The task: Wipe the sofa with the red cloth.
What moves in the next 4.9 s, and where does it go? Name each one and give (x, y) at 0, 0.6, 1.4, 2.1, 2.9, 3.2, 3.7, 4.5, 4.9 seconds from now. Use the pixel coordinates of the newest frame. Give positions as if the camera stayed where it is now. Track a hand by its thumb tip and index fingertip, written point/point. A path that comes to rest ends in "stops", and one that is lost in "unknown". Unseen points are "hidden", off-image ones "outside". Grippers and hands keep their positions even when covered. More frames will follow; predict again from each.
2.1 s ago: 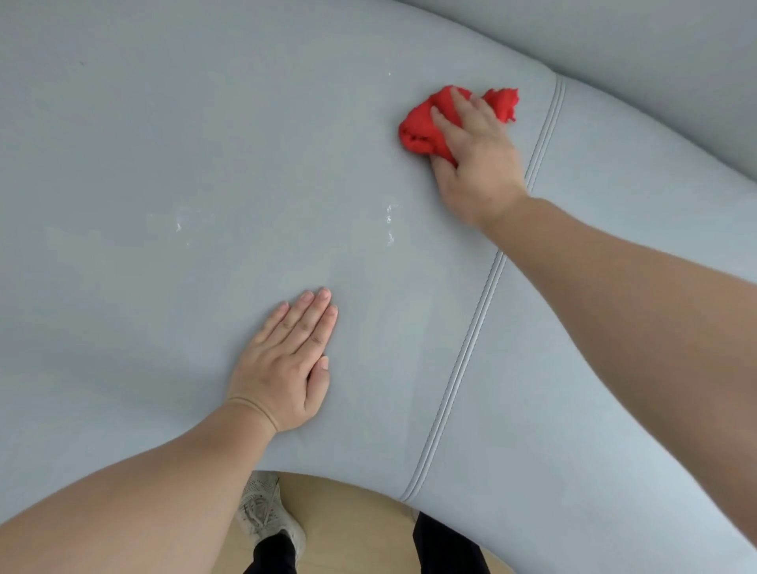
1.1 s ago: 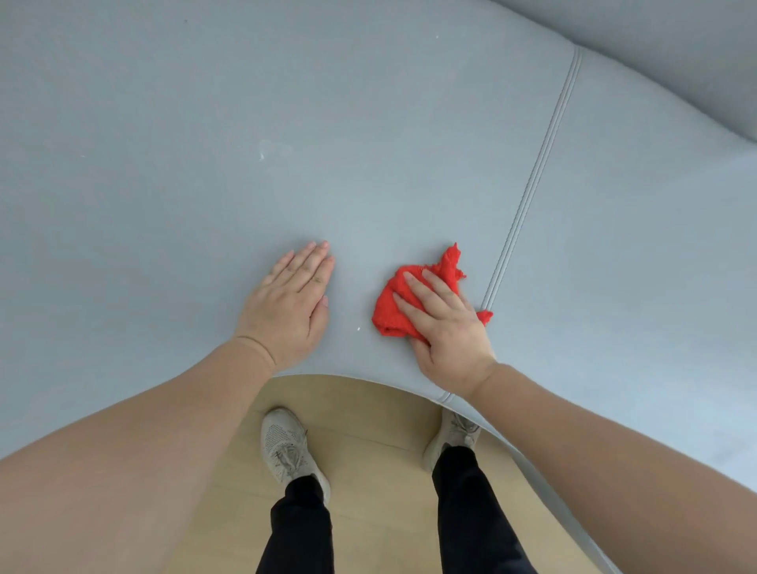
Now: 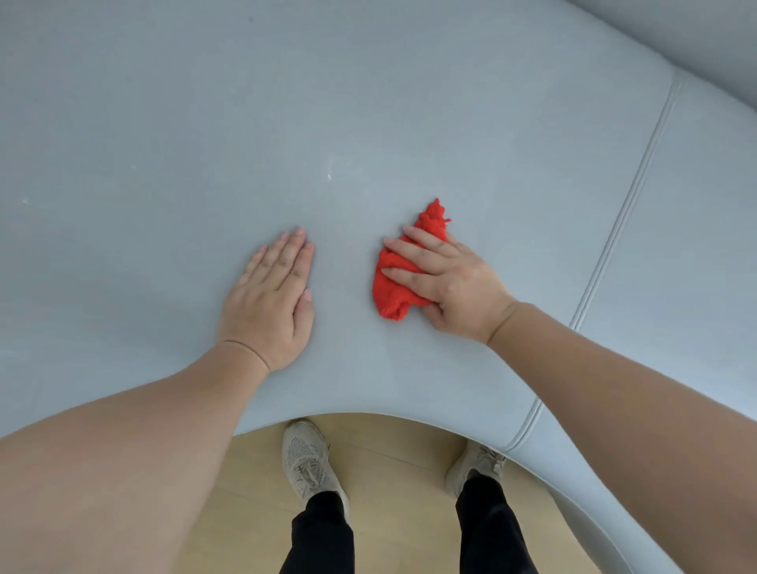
red cloth: (409, 263) (463, 113) outside outside (383, 86) (352, 146) (337, 274) (299, 315) (283, 264)
left hand: (303, 285)/(304, 243) (301, 287)/(305, 242) (299, 288)/(304, 239) (299, 288)/(304, 240) (299, 288)/(303, 241) (300, 289)/(302, 246) (247, 337)/(247, 295) (189, 298)/(185, 255) (193, 299)/(192, 252)
right hand: (420, 292)/(388, 270) (471, 141)/(442, 117) (558, 8)/outside outside (380, 119)/(370, 76) (354, 182)/(334, 137) (340, 317)/(321, 283) (310, 341)/(283, 323) (294, 289)/(265, 274)

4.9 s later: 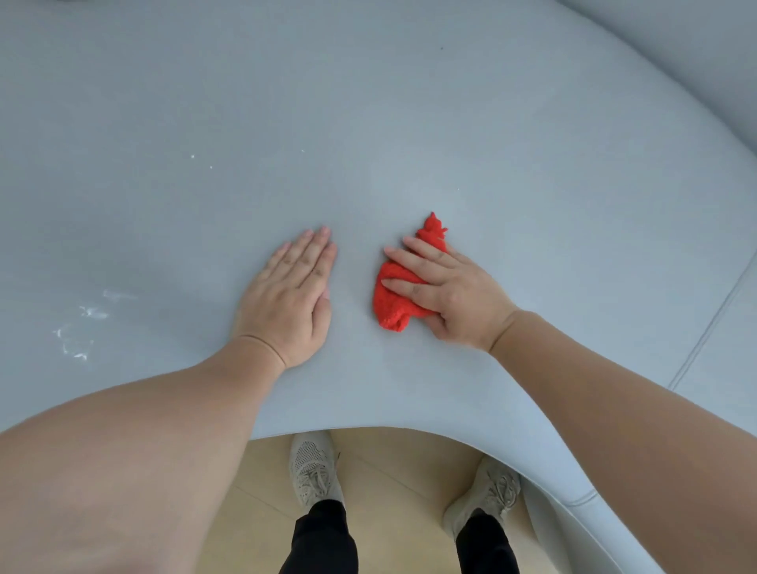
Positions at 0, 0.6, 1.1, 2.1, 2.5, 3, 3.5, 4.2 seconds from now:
red cloth: (409, 276) (423, 182) (470, 67) outside (406, 36) (370, 122) (351, 204) (337, 364)
left hand: (319, 288)/(325, 242) (317, 286)/(324, 239) (315, 288)/(324, 237) (316, 289)/(325, 241) (316, 289)/(326, 240) (317, 290)/(322, 246) (251, 335)/(262, 297) (215, 374)/(221, 329)
right hand: (416, 302)/(386, 280) (434, 203)/(402, 186) (480, 83)/(456, 57) (432, 15)/outside (400, 67)/(396, 25) (368, 151)/(356, 105) (355, 241)/(342, 203) (337, 404)/(313, 369)

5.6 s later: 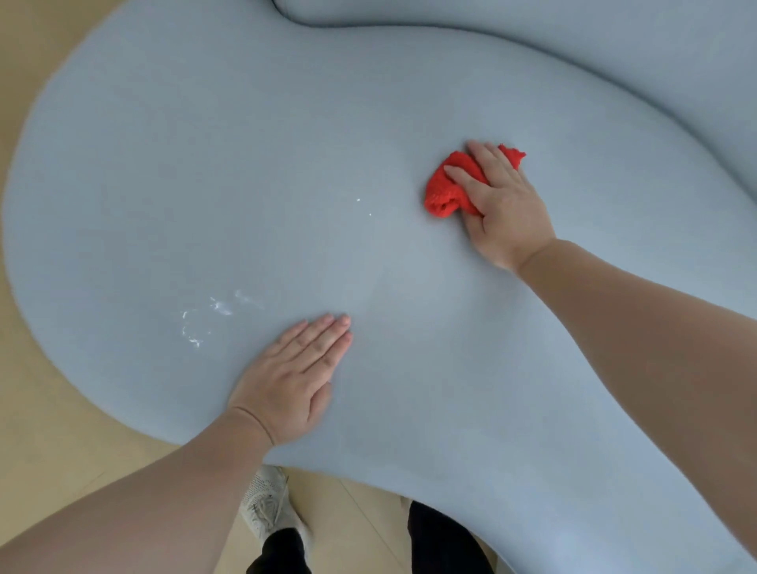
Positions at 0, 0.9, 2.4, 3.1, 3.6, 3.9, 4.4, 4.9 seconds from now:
red cloth: (467, 181) (571, 71) (349, 217) (311, 401) (266, 400) (249, 356) (270, 230) (323, 110)
left hand: (325, 367)/(346, 325) (325, 363)/(346, 323) (263, 401)/(283, 354) (164, 421)/(184, 372) (119, 399)/(128, 347) (107, 346)/(113, 300) (134, 269)/(138, 225) (134, 270)/(139, 224)
right hand: (462, 203)/(451, 169) (558, 86)/(558, 64) (338, 254)/(337, 216) (303, 440)/(285, 399) (268, 430)/(243, 405) (258, 381)/(230, 362) (283, 255)/(255, 232) (327, 135)/(309, 106)

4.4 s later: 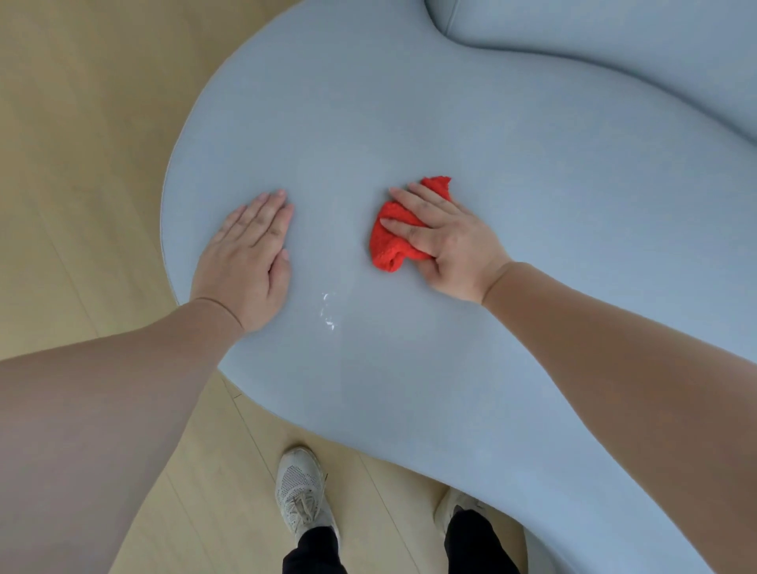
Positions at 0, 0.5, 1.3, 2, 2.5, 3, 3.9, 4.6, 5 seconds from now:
red cloth: (406, 227) (469, 122) (533, 53) (429, 65) (402, 94) (358, 189) (307, 387) (254, 239) (278, 164)
left hand: (281, 246)/(284, 206) (280, 247)/(286, 205) (282, 250)/(288, 203) (283, 250)/(289, 208) (282, 250)/(289, 208) (261, 254)/(272, 218) (166, 302)/(189, 268) (157, 236)/(179, 205) (203, 180)/(219, 151)
right hand: (417, 253)/(387, 227) (469, 146)/(453, 116) (517, 66)/(515, 58) (416, 86)/(422, 52) (387, 118)/(394, 96) (348, 223)/(348, 184) (285, 411)/(281, 372) (252, 260)/(238, 235) (274, 183)/(263, 157)

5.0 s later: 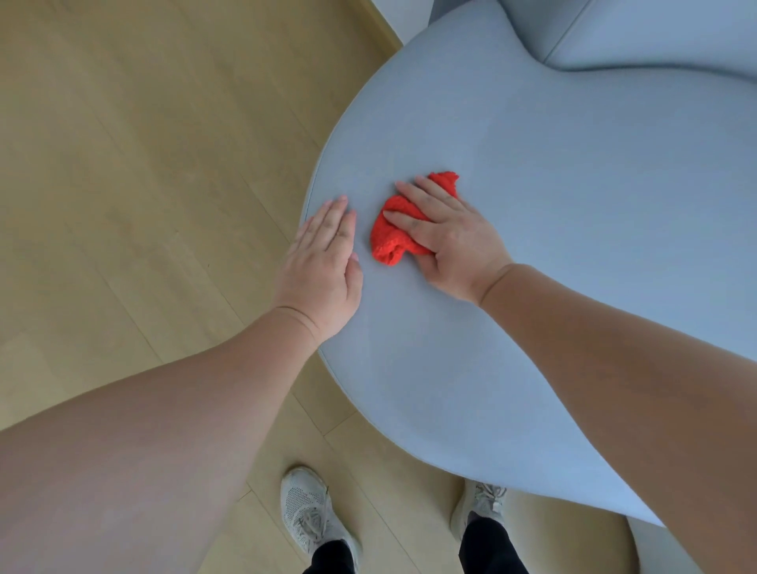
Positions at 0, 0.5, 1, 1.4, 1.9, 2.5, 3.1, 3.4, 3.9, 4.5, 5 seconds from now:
red cloth: (409, 221) (459, 113) (482, 37) (469, 19) (370, 107) (330, 252) (416, 459) hidden hidden hidden hidden
left hand: (347, 251)/(346, 216) (353, 230)/(346, 189) (352, 233)/(344, 189) (352, 233)/(344, 190) (289, 282)/(290, 250) (267, 335)/(272, 296) (266, 403)/(292, 333) unknown
right hand: (411, 242)/(389, 216) (459, 132)/(443, 108) (486, 47)/(465, 30) (463, 26)/(445, 28) (363, 121)/(348, 115) (328, 288)/(317, 263) (422, 490)/(398, 476) unknown

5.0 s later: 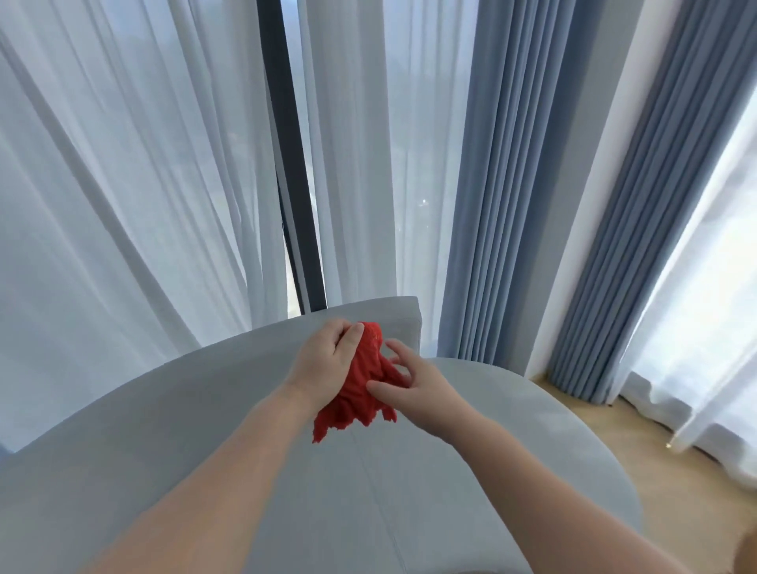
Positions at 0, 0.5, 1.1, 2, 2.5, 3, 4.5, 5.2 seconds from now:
red cloth: (360, 382) (425, 339) (454, 317) (421, 328) (419, 344) (417, 301) (358, 307) (356, 307)
left hand: (359, 323)/(360, 342) (426, 306)/(425, 317) (418, 307)/(416, 303) (415, 306)/(413, 299) (415, 306)/(413, 298) (413, 304)/(410, 299) (325, 324)/(319, 318) (325, 323)/(319, 317)
right hand: (370, 386)/(372, 341) (412, 345)/(427, 307) (457, 321)/(453, 308) (421, 323)/(419, 318) (423, 337)/(416, 336) (420, 298)/(416, 295) (344, 309)/(348, 307) (346, 311)/(349, 304)

